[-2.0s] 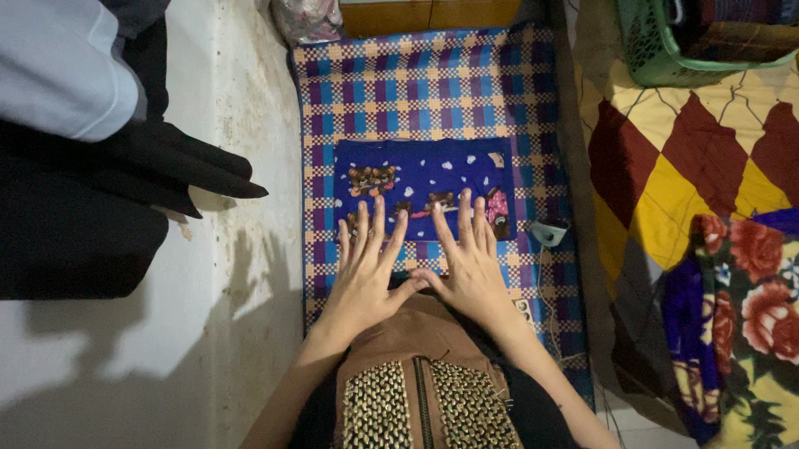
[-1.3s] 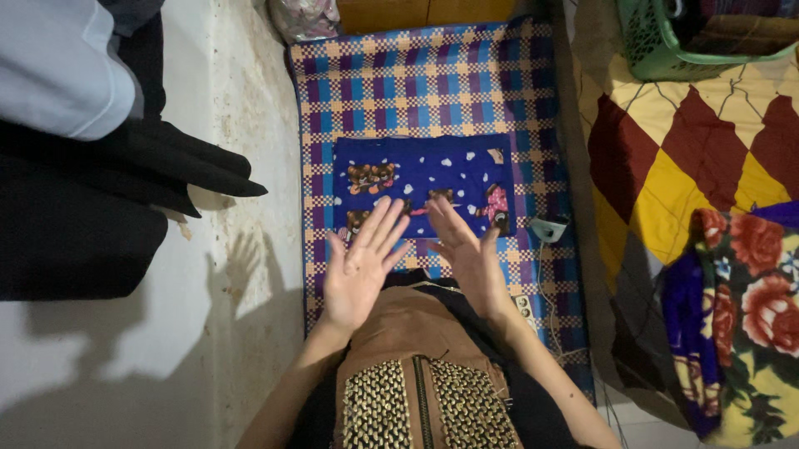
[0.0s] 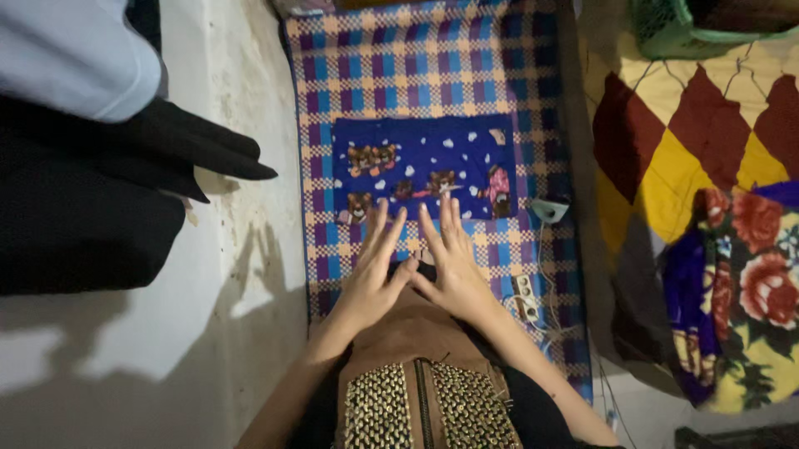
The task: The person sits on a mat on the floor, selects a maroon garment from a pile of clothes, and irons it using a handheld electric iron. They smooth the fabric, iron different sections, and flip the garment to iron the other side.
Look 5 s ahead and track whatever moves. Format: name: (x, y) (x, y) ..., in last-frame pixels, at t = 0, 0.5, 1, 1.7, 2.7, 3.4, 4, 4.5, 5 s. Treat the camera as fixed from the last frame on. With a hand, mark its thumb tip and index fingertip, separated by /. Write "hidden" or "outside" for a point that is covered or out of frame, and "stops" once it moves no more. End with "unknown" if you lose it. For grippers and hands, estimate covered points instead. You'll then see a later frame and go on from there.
left hand: (414, 259)/(400, 211) (361, 201)/(414, 190) (445, 274)/(443, 271) (447, 285)/(447, 285) (420, 188)/(412, 164) (408, 167)/(402, 152) (403, 181)/(390, 167) (388, 183)/(380, 178) (337, 251)/(318, 251)
right hand: (407, 270)/(425, 207) (502, 200)/(445, 187) (463, 296)/(469, 282) (488, 261)/(489, 261) (420, 181)/(419, 163) (453, 154)/(460, 141) (440, 168)/(446, 149) (404, 158)/(399, 147) (344, 216)/(333, 209)

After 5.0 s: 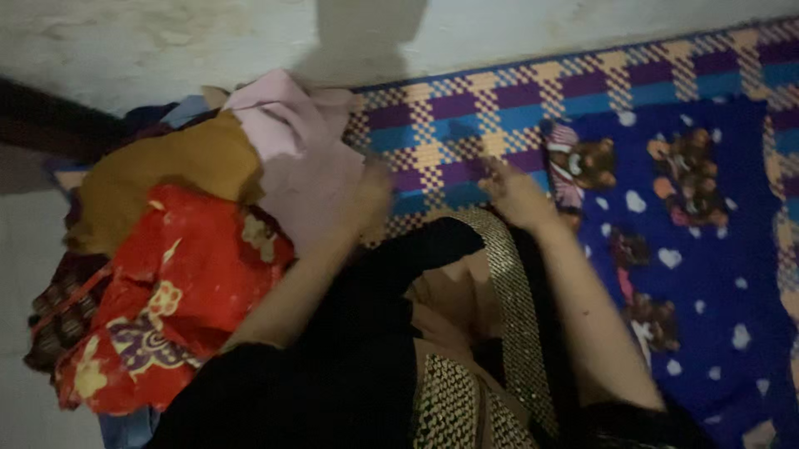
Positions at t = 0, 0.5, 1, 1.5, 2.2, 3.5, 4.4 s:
maroon garment with gold trim: (62, 312) (62, 312) (62, 312) (62, 312) (70, 263) (184, 191) (231, 172)
pale pink garment: (300, 150) (300, 150) (376, 161) (397, 146) (450, 119) (470, 114) (470, 114)
mustard yellow garment: (162, 175) (117, 204) (235, 173) (344, 161) (375, 138) hidden hidden
red floral garment: (169, 299) (169, 299) (169, 299) (169, 299) (207, 306) (313, 237) (360, 210)
light blue garment: (185, 112) (185, 112) (185, 112) (185, 112) (185, 112) (391, 97) (440, 110)
small dark red cloth: hidden hidden hidden (175, 192) (219, 163) hidden hidden
gray-green garment: hidden hidden hidden hidden hidden (157, 352) (242, 350)
dark brown textured garment: hidden outside outside outside outside outside (72, 344)
left hand: (405, 198)/(396, 164) (253, 172)/(226, 138) (364, 191)/(359, 151) (367, 186)/(346, 139) (226, 192)/(177, 165) (368, 169)/(340, 118) (200, 274)/(189, 273)
right hand: (483, 184)/(487, 161) (418, 219)/(416, 199) (374, 217)/(418, 155) (429, 193)/(452, 160) (436, 196)/(440, 178) (411, 208)/(434, 170) (428, 201)/(440, 183)

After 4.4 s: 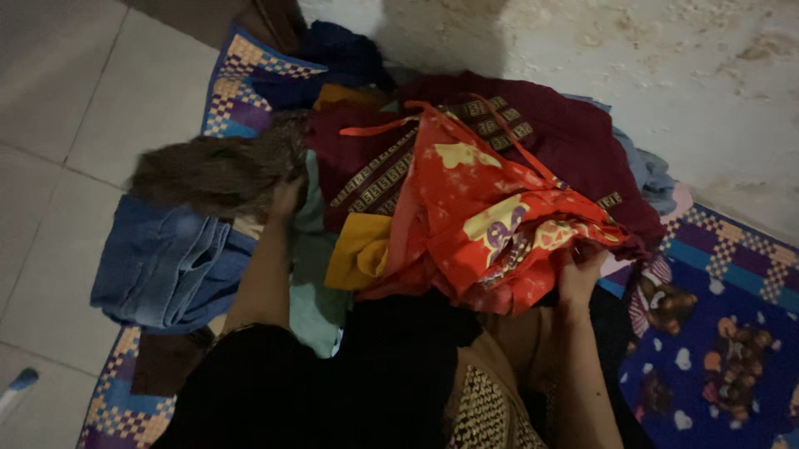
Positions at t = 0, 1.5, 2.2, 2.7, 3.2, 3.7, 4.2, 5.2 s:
maroon garment with gold trim: (499, 131) outside outside (790, 191) outside (738, 434) outside outside
red floral garment: (493, 218) (511, 250) (513, 234) stops
gray-green garment: (312, 268) (432, 162) (432, 162) (432, 162) (432, 162) (432, 162) (432, 162) hidden
dark brown textured garment: (218, 175) (420, 101) (420, 101) (420, 101) (420, 101) hidden hidden hidden
left hand: (319, 184)/(305, 177) (384, 100)/(375, 73) (585, 213)/(589, 204) (611, 300)/(650, 303) (594, 305)/(611, 291) (607, 324)/(609, 321) (649, 409)/(678, 403) (695, 310)/(682, 306)
right hand: (563, 248)/(583, 240) (484, 225)/(516, 178) (558, 244)/(618, 203) outside outside outside outside outside

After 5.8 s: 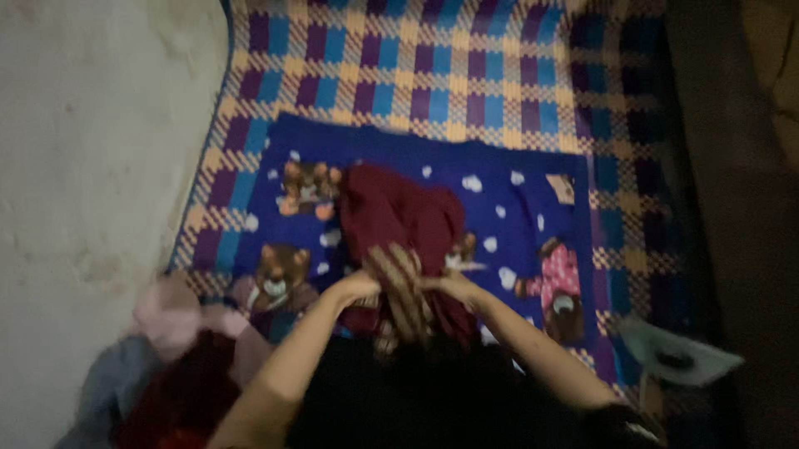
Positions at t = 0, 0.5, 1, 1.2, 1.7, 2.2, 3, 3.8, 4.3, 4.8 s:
maroon garment with gold trim: (402, 243) (437, 22) (454, 191) (460, 191) (459, 188) (494, 92) (432, 181) (424, 197) stops
mint green electric iron: (677, 354) (677, 354) (677, 354) (677, 354) (677, 354) (677, 354) (677, 354) (677, 354) (650, 280) (501, 265)
left hand: (393, 275)/(386, 265) (241, 26)/outside (314, 295)/(305, 278) (319, 266)/(297, 255) (335, 257)/(309, 254) unknown
right hand: (424, 278)/(442, 264) (596, 54)/outside (558, 293)/(568, 281) (566, 308)/(588, 303) (583, 302)/(576, 291) (772, 161)/(743, 159) (576, 294)/(580, 278) (679, 334)/(722, 360) (662, 314)/(682, 302) (504, 274)/(498, 251)

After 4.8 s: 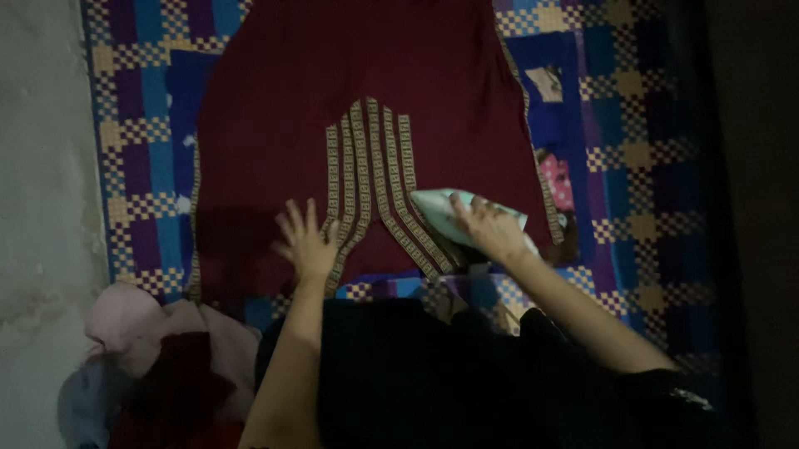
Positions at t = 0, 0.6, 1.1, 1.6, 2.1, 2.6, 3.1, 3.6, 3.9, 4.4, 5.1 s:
maroon garment with gold trim: (368, 143) (359, 143) (409, 137) stops
mint green electric iron: (462, 218) (439, 213) (557, 211) (539, 137) (560, 211) (518, 169) (506, 176) (513, 179) (524, 179) (484, 161) (585, 170)
left hand: (335, 219)/(309, 196) (199, 228)/(191, 220) (339, 196)/(316, 169) (455, 263)/(442, 215) (459, 258)/(427, 207) (450, 258)/(430, 212) (440, 254)/(424, 211) (432, 267)/(422, 220) (427, 267)/(426, 221) (439, 242)/(422, 213) (479, 225)/(474, 186)
right hand: (471, 209)/(461, 185) (446, 216)/(448, 195) (537, 202)/(563, 190) (506, 119)/(532, 105) (507, 185)/(513, 188) (484, 177)/(498, 148) (475, 187)/(496, 155) (481, 186)/(504, 151) (491, 158)/(507, 155) (447, 146)/(467, 139) (536, 161)/(553, 148)

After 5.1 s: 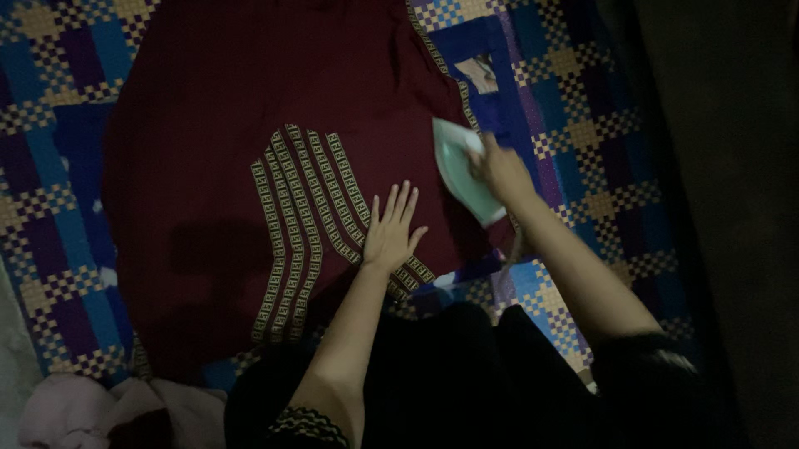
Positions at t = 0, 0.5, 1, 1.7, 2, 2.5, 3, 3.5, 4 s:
maroon garment with gold trim: (293, 168) (293, 168) (310, 165) (264, 166) (267, 163) (269, 168) (274, 160) (268, 150) (259, 149)
mint green electric iron: (468, 172) (416, 231) (391, 166) (409, 188) (434, 215) (415, 232) (401, 198) (343, 166) (378, 221)
left hand: (426, 226)/(413, 188) (262, 234)/(226, 216) (168, 281)/(145, 288) (303, 232)/(285, 210) (321, 260)/(301, 242) (335, 277)/(326, 271) (331, 276)/(325, 280) (327, 278)/(322, 278) (300, 257)/(273, 257)
right hand: (470, 153)/(485, 137) (415, 219)/(427, 196) (386, 150)/(403, 135) (413, 180)/(428, 161) (419, 224)/(431, 195) (404, 240)/(410, 216) (388, 200)/(406, 181) (333, 161)/(341, 146) (363, 222)/(380, 195)

